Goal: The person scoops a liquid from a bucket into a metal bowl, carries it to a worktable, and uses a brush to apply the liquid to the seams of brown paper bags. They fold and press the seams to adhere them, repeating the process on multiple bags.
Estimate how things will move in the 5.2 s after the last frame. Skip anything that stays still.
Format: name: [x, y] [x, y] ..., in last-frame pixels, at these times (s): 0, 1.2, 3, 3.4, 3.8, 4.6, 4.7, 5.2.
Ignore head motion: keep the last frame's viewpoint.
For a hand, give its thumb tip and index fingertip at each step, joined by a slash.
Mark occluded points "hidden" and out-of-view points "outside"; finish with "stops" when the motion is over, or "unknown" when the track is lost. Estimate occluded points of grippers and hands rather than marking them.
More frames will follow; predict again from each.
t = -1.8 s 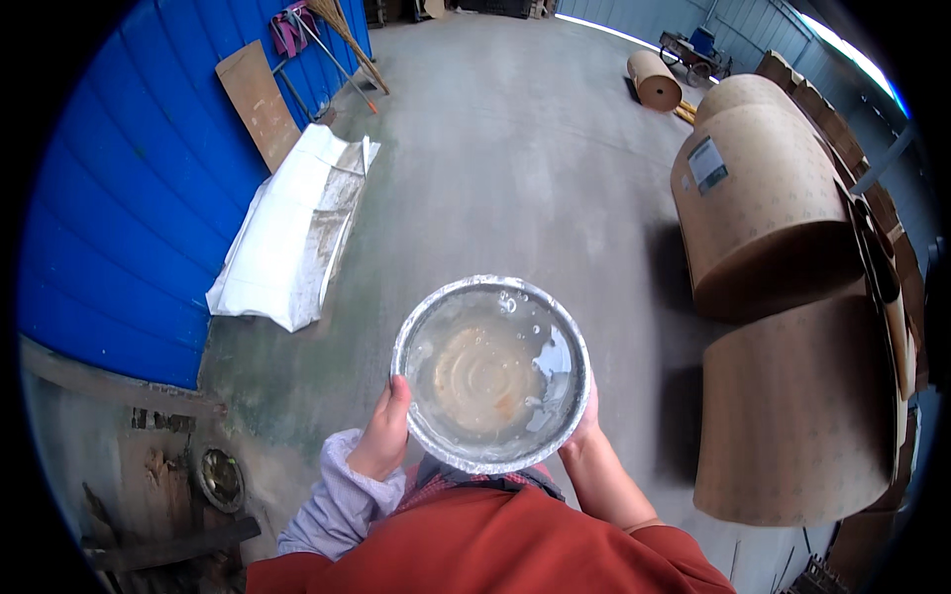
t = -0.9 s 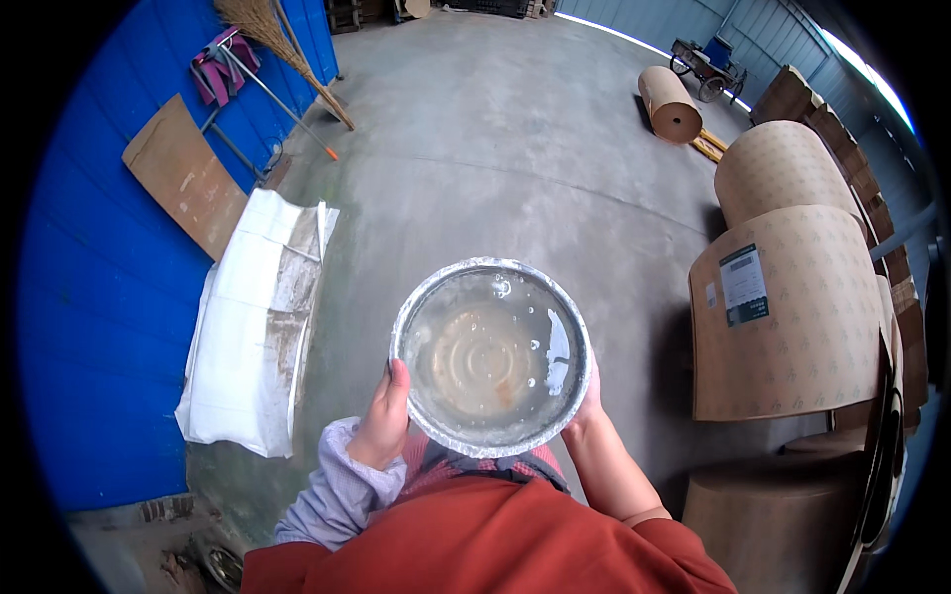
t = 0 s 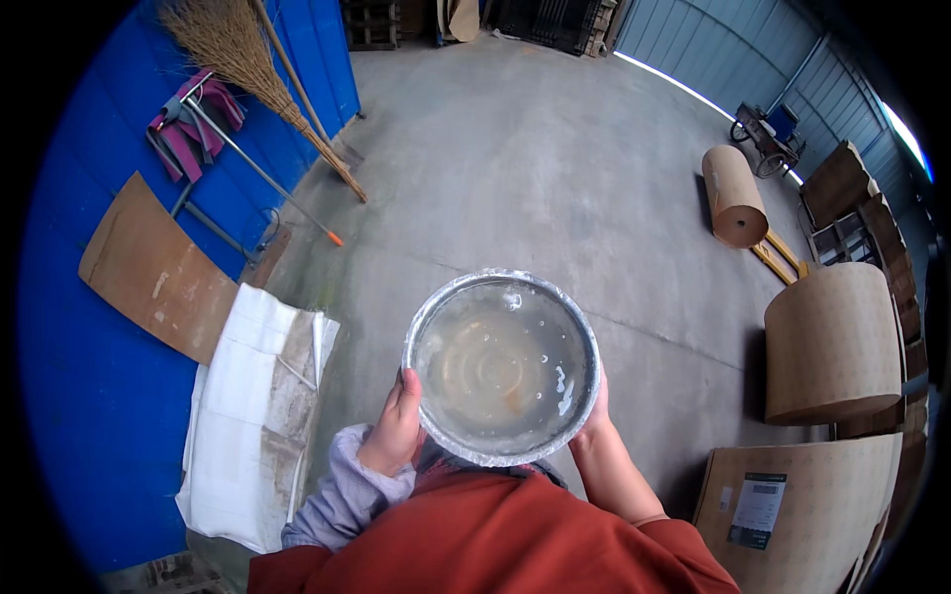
round metal bowl: [501, 367] [472, 62] [390, 6] [368, 6] [345, 7] [293, 19] [286, 20] [257, 32]
left hand: [404, 372]/[427, 356] [429, 61]/[436, 69] [372, 8]/[377, 12] [353, 8]/[357, 11] [332, 10]/[336, 15] [284, 21]/[286, 24] [279, 20]/[279, 26] [249, 35]/[252, 39]
right hand: [587, 347]/[554, 334] [509, 54]/[494, 55] outside/[397, 4] [380, 0]/[373, 5] [353, 1]/[347, 5] [299, 14]/[295, 17] [292, 15]/[288, 19] [262, 27]/[258, 31]

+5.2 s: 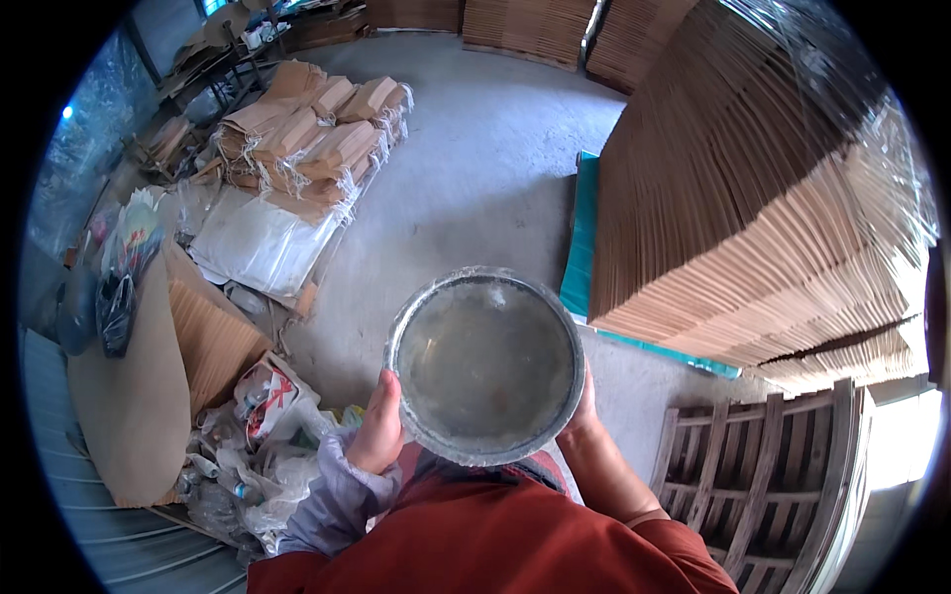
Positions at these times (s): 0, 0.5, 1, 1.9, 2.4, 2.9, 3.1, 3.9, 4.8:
round metal bowl: [484, 365] [502, 166] [494, 81] [458, 16] [439, 2] outside outside outside outside
left hand: [383, 370]/[418, 361] [434, 155]/[454, 167] [446, 72]/[457, 84] [427, 12]/[434, 22] outside/[420, 8] outside outside outside outside
right hand: [571, 344]/[537, 329] [561, 157]/[535, 150] [537, 77]/[520, 77] [485, 13]/[475, 14] outside outside outside outside outside

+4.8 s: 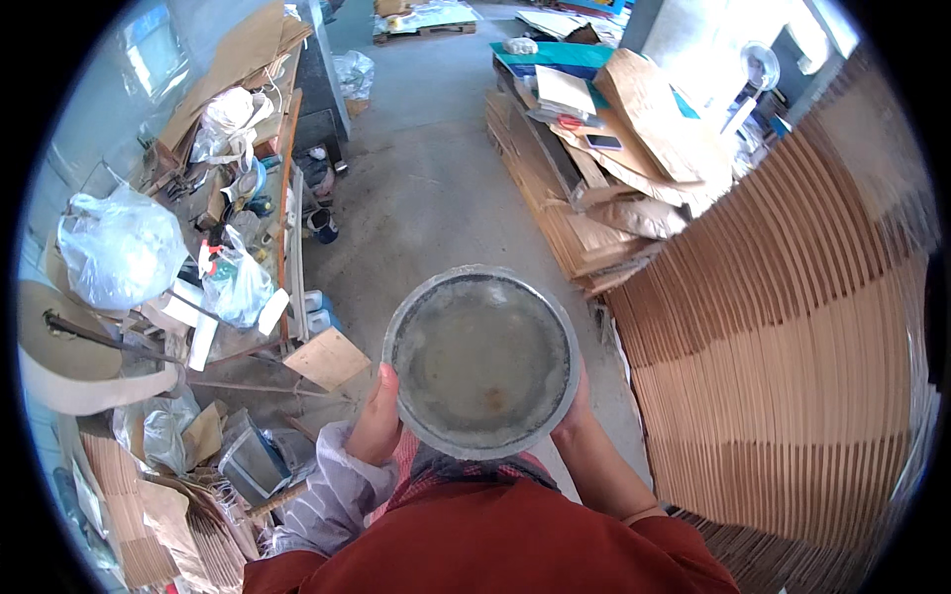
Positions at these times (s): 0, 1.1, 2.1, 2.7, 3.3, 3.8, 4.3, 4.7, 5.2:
round metal bowl: [481, 361] [470, 87] [506, 48] [529, 66] [534, 75] [536, 73] [538, 57] stops
left hand: [383, 364]/[417, 351] [414, 80]/[430, 90] [471, 39]/[477, 52] [502, 56]/[502, 69] [513, 65]/[508, 75] [518, 68]/[512, 74] [513, 34]/[512, 39] [495, 39]/[492, 43] outside
right hand: [565, 340]/[529, 330] [518, 76]/[499, 79] [545, 43]/[527, 47] [563, 63]/[550, 66] [566, 74]/[555, 78] [567, 71]/[556, 73] [560, 53]/[557, 54] [501, 28]/[499, 31] [438, 18]/[429, 25]

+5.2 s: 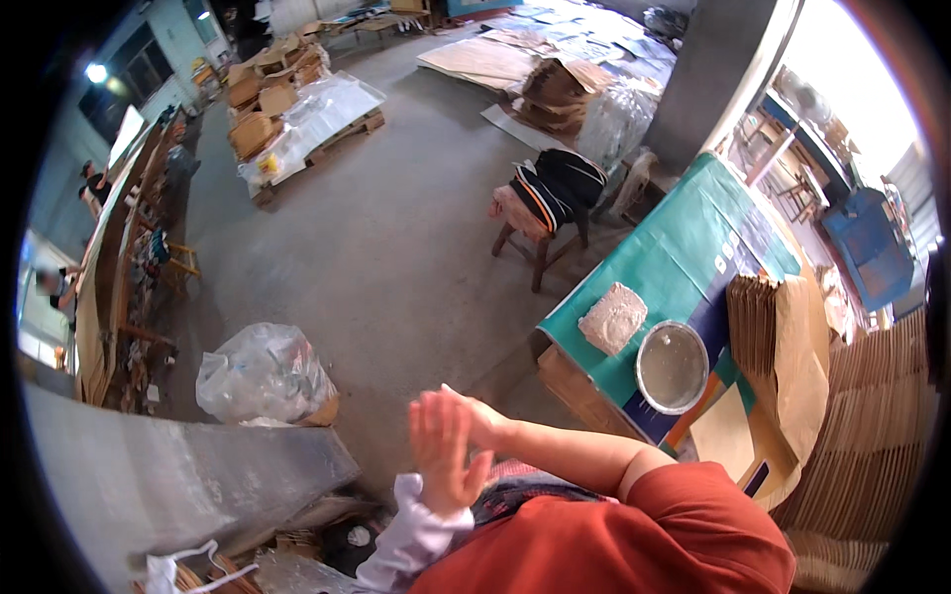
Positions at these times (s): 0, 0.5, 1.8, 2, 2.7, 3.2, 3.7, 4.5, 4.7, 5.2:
left hand: [490, 453]/[457, 403] [375, 380]/[367, 373] [602, 57]/[623, 68] [630, 76]/[644, 88] [615, 177]/[620, 187] [609, 183]/[611, 187] [601, 170]/[595, 176] [621, 195]/[627, 200] [641, 185]/[648, 188] [701, 244]/[716, 246]
right hand: [449, 392]/[427, 394] [439, 300]/[442, 305] [569, 250]/[575, 255] [586, 253]/[591, 258] [590, 264]/[591, 271] [580, 211]/[579, 214] [571, 200]/[566, 200] [586, 221]/[589, 224] [579, 220]/[581, 223] [669, 239]/[670, 240]

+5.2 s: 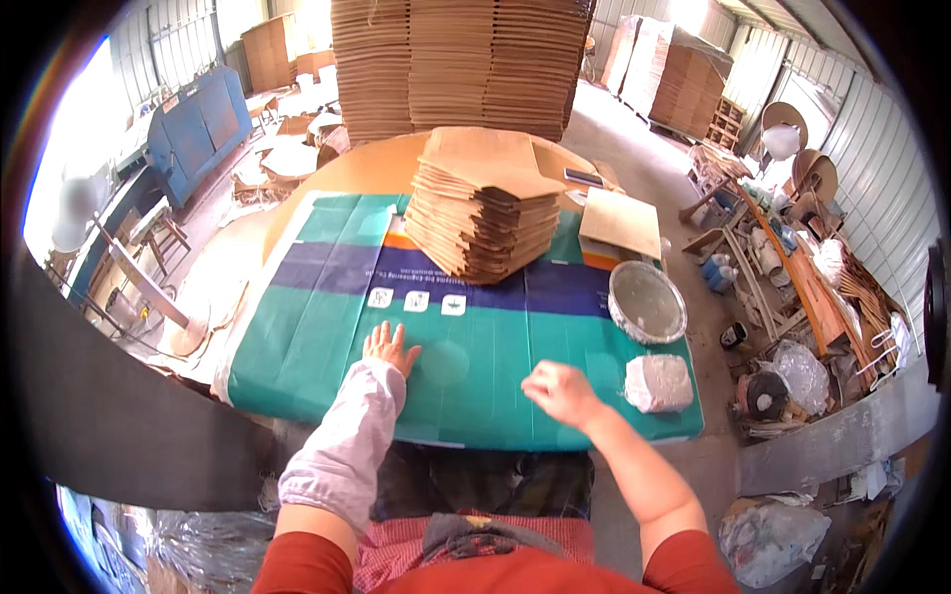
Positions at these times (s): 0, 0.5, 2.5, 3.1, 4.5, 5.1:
stack of brown paper bags: [483, 196] [481, 197] [480, 280] stops
clear plastic bag: [665, 245] [665, 245] [665, 245] [665, 245] [723, 265] [517, 413]
left hand: [416, 349]/[398, 325] [425, 358]/[402, 330] [433, 357]/[420, 308] [502, 368]/[493, 331] [503, 365]/[493, 329] [530, 442]/[526, 412]
right hand: [531, 391]/[528, 390] [529, 217]/[514, 185] [546, 366]/[574, 350] [680, 284]/[677, 282] [728, 304]/[730, 297] [548, 461]/[565, 433]

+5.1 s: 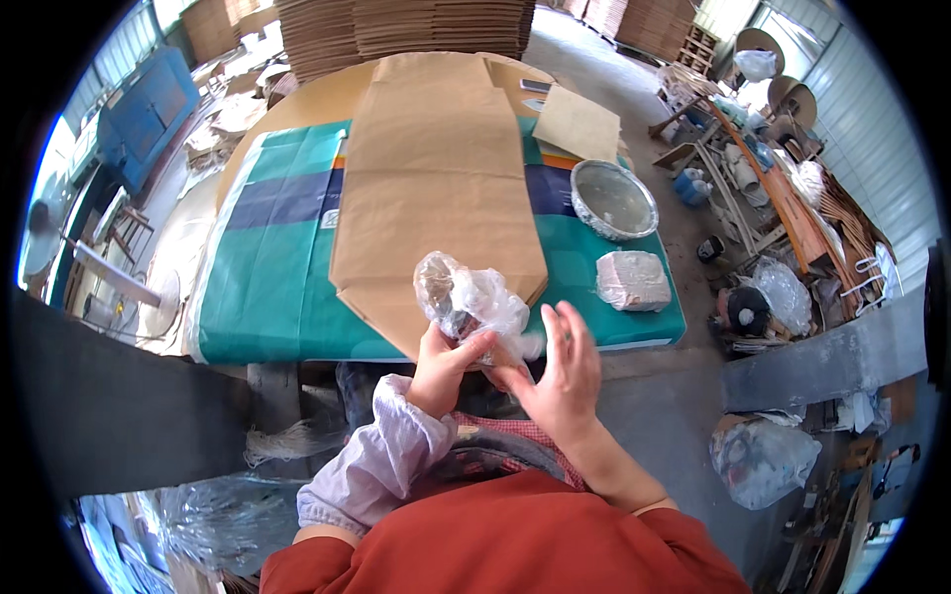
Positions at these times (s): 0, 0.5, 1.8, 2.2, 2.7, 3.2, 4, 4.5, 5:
clear plastic bag: [475, 304] [501, 344] [500, 335] [513, 342] [499, 345] [409, 296] [387, 325] [396, 324] [398, 325]
wooden-handled paintbrush: hidden hidden hidden hidden hidden [528, 345] [634, 284] [636, 251] [634, 259]
left hand: [493, 336]/[488, 306] [473, 347]/[497, 332] [465, 364]/[477, 318] [477, 360]/[488, 327] [486, 342]/[489, 310] [368, 266]/[375, 267] [325, 309]/[332, 297] [334, 309]/[342, 296] [336, 310]/[347, 300]
right hand: [516, 357]/[530, 322] [551, 325]/[539, 314] [505, 377]/[503, 352] [505, 377]/[512, 337] [541, 355]/[546, 328] [566, 375]/[567, 349] [632, 316]/[646, 306] [634, 274]/[646, 270] [589, 228]/[578, 229]

